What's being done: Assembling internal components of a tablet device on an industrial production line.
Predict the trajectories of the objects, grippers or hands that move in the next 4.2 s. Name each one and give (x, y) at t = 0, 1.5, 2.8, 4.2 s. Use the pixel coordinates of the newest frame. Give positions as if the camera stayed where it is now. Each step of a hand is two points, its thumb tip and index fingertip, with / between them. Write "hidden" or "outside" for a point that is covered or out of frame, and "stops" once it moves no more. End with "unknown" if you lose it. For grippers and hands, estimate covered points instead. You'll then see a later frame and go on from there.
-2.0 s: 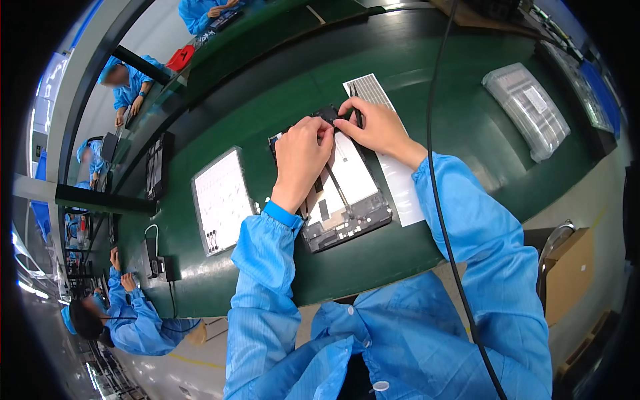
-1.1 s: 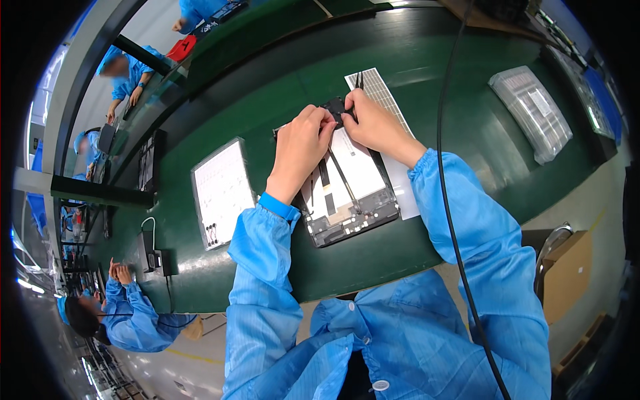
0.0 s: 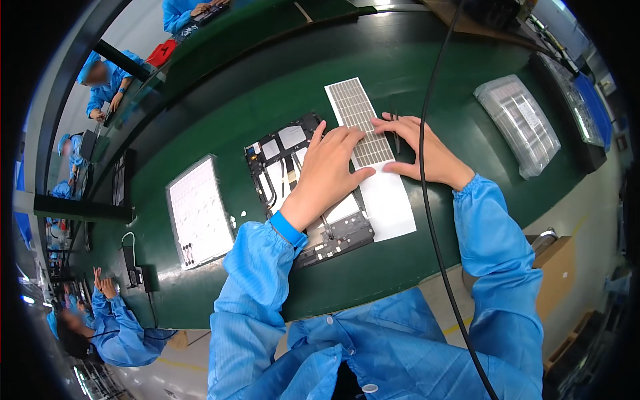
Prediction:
black tweezers: (396, 133) (427, 114) (359, 100) (289, 108)
white sheet of adhesive strips: (372, 158) (365, 154) (368, 159) (353, 120)
left hand: (369, 169)/(362, 134) (359, 157)/(349, 144) (334, 165)/(315, 149) (273, 168)/(269, 157)
right hand: (387, 163)/(379, 129) (409, 115)/(399, 112) (360, 89)/(353, 95) (274, 114)/(281, 114)

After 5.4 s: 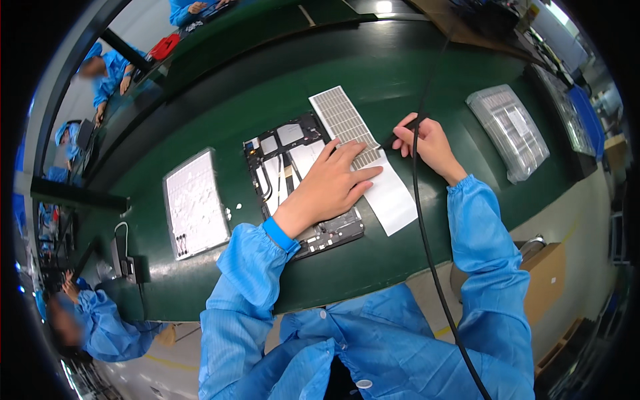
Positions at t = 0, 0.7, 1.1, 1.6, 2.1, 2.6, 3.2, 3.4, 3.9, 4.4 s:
open tablet chassis: (302, 186) (302, 186) (302, 186) (302, 186) (302, 186) (302, 186) (289, 190) (244, 189) (178, 117) (154, 140)
black tweezers: (400, 134) (327, 104) (326, 106) (325, 106) (326, 105) (326, 107) (360, 154) (349, 126) (231, 73) hidden
left hand: (368, 182)/(380, 169) (296, 146)/(293, 128) (296, 147)/(296, 134) (296, 147)/(295, 135) (295, 147)/(291, 133) (298, 150)/(302, 140) (305, 202)/(298, 169) (290, 200)/(275, 160) (283, 229)/(266, 194) (302, 234)/(292, 211)
right hand: (396, 127)/(396, 130) (318, 97)/(321, 105) (317, 100)/(322, 109) (317, 101)/(321, 107) (317, 99)/(321, 107) (315, 105)/(319, 109) (345, 172)/(352, 163) (335, 143)/(349, 126) (216, 83)/(227, 72) (214, 54)/(202, 55)

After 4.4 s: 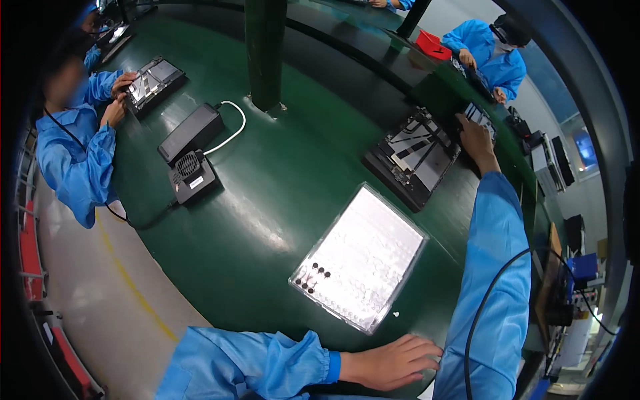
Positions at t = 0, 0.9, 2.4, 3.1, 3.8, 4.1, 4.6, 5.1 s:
open tablet chassis: (480, 122) (489, 152) (424, 352) (424, 352) (410, 359) (415, 367) stops
black tweezers: hidden hidden (486, 351) (475, 349) (467, 318) (460, 309) (461, 308) (487, 326)
left hand: (418, 376)/(434, 364) (415, 371)/(427, 366) (435, 365)/(444, 362) (444, 359)/(449, 355) (420, 307)/(439, 296) (417, 317)/(443, 305) (415, 317)/(436, 312) (411, 319)/(426, 322)
right hand: (464, 131)/(458, 114) (486, 187)/(490, 169) (486, 345)/(478, 342) (476, 346)/(471, 342) (468, 314)/(454, 312) (460, 304)/(450, 303) (458, 304)/(448, 303) (478, 322)/(479, 315)

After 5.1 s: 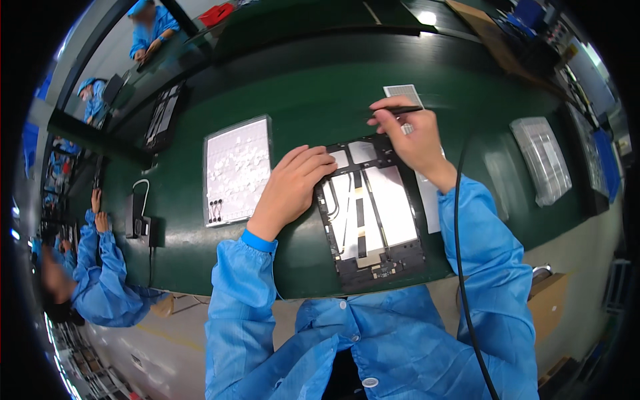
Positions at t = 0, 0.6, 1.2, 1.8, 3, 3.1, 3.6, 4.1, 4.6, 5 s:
black tweezers: (398, 110) (449, 141) (450, 143) (454, 121) (395, 123) (394, 122) (393, 101) (219, 175) (238, 115) (252, 131)
small black wired component: hidden hidden hidden hidden hidden hidden hidden (222, 196) (232, 175) (241, 156)
left hand: (313, 174)/(331, 165) (416, 177)/(426, 169) (420, 177)/(430, 169) (411, 175)/(420, 162) (358, 168)/(373, 154) (357, 167)/(371, 152) (385, 188)/(378, 179) (393, 243)/(366, 236) (216, 161)/(214, 156) (237, 160)/(236, 157)
right hand: (378, 115)/(374, 110) (452, 136)/(445, 139) (451, 135)/(444, 139) (447, 112)/(438, 117) (385, 122)/(382, 129) (384, 121)/(381, 124) (369, 105)/(361, 98) (229, 198)/(220, 194) (240, 152)/(243, 140) (239, 152)/(243, 144)

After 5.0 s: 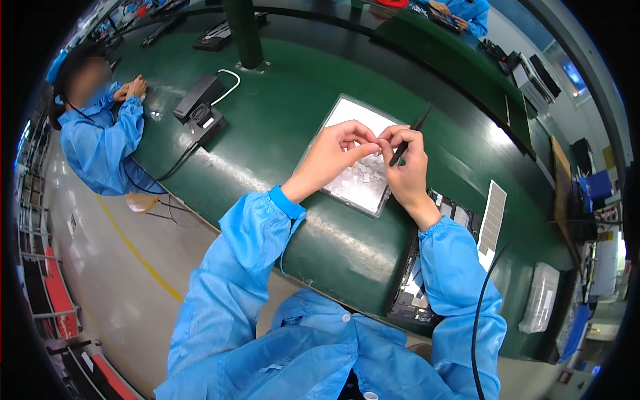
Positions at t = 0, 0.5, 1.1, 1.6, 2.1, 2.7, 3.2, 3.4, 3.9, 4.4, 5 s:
open tablet chassis: (430, 262) (430, 262) (430, 262) (430, 262) (430, 262) (430, 262) (430, 262) (430, 262) (430, 262) (447, 247) (436, 96)
black tweezers: (409, 137) (411, 138) (411, 135) (450, 148) (502, 218) (485, 226) (479, 223) (475, 214) (484, 236) (497, 271) (471, 106)
small black wired component: (380, 146) (380, 148) (398, 147) (415, 146) (484, 213) (463, 226) (462, 227) (458, 224) (465, 229) hidden hidden
left hand: (374, 145)/(373, 141) (376, 151)/(373, 147) (358, 145)/(356, 144) (413, 154)/(412, 148) (480, 211)/(484, 208) (460, 231)/(458, 227) (460, 230)/(458, 224) (458, 229)/(457, 223) (460, 224)/(462, 214) (446, 208)/(454, 196) (466, 230)/(462, 222)
right hand: (379, 141)/(394, 140) (381, 139)/(397, 138) (386, 135)/(400, 131) (425, 147)/(445, 141) (489, 213)/(494, 212) (466, 229)/(476, 224) (461, 227)/(473, 216) (456, 224)/(470, 210) (465, 238)/(479, 236) (475, 263)/(493, 263) (458, 100)/(469, 100)

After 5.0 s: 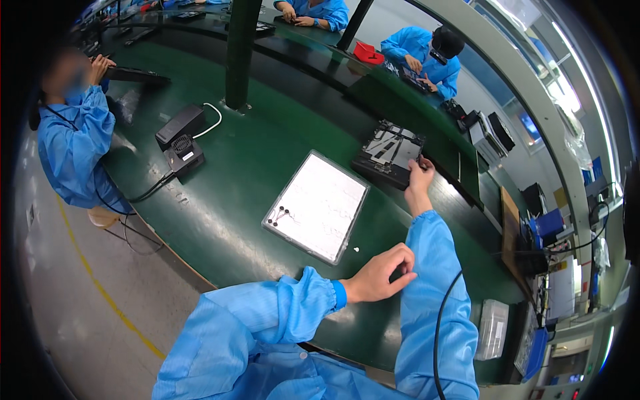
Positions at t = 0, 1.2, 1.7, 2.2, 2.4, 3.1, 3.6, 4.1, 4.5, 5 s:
open tablet chassis: (390, 153) (340, 124) stops
open tablet chassis: hidden hidden hidden (412, 114) (412, 114) (422, 200) (421, 279) (384, 274) (389, 280) (389, 280)
black tweezers: (422, 163) (445, 270) (444, 269) (443, 246) (428, 181) hidden hidden (470, 287) (461, 295) (450, 285)
left hand: (412, 274)/(408, 268) (490, 376)/(503, 377) (485, 393)/(480, 388) (374, 314)/(373, 318) (377, 312)/(375, 316) (396, 299)/(392, 306) (389, 244)/(405, 257) (380, 261)/(389, 236) (400, 286)/(415, 283) (420, 291)/(426, 293)
right hand: (410, 158)/(420, 157) (438, 265)/(441, 256) (439, 264)/(442, 255) (436, 239)/(436, 230) (418, 179)/(422, 168) (438, 137)/(437, 124) (464, 244)/(467, 241) (474, 286)/(472, 272) (460, 280)/(451, 273) (449, 281)/(444, 279)

